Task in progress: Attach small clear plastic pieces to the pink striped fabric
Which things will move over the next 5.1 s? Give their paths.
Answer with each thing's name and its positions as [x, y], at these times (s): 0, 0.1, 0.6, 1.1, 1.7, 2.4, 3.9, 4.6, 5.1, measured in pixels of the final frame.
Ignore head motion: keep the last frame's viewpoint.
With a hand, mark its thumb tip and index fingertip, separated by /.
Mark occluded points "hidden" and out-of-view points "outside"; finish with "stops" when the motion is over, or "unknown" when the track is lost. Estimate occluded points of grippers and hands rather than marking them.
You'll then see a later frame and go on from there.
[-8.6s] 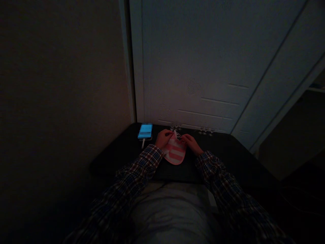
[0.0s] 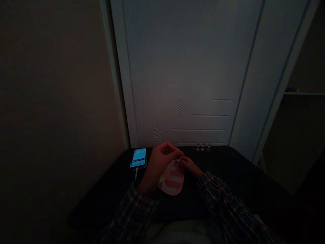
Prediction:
left hand: [180, 155]/[177, 156] [174, 150]/[171, 151] [167, 158]/[168, 159] [167, 157]/[168, 157] [168, 158]/[168, 159] [164, 157]/[164, 159] [169, 159]/[170, 158] [168, 157]/[169, 157] [165, 155]/[168, 155]

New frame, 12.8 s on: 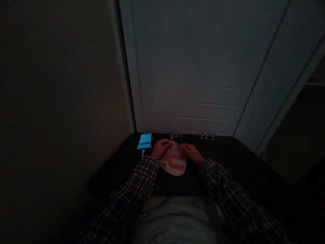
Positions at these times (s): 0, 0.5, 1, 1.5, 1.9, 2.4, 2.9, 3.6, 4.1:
right hand: [181, 145]/[180, 151] [178, 151]/[179, 144] [179, 149]/[180, 146] [179, 150]/[180, 150] [178, 151]/[179, 154] [179, 151]/[179, 153] [179, 151]/[178, 150] [178, 153]/[177, 153] [178, 151]/[179, 154]

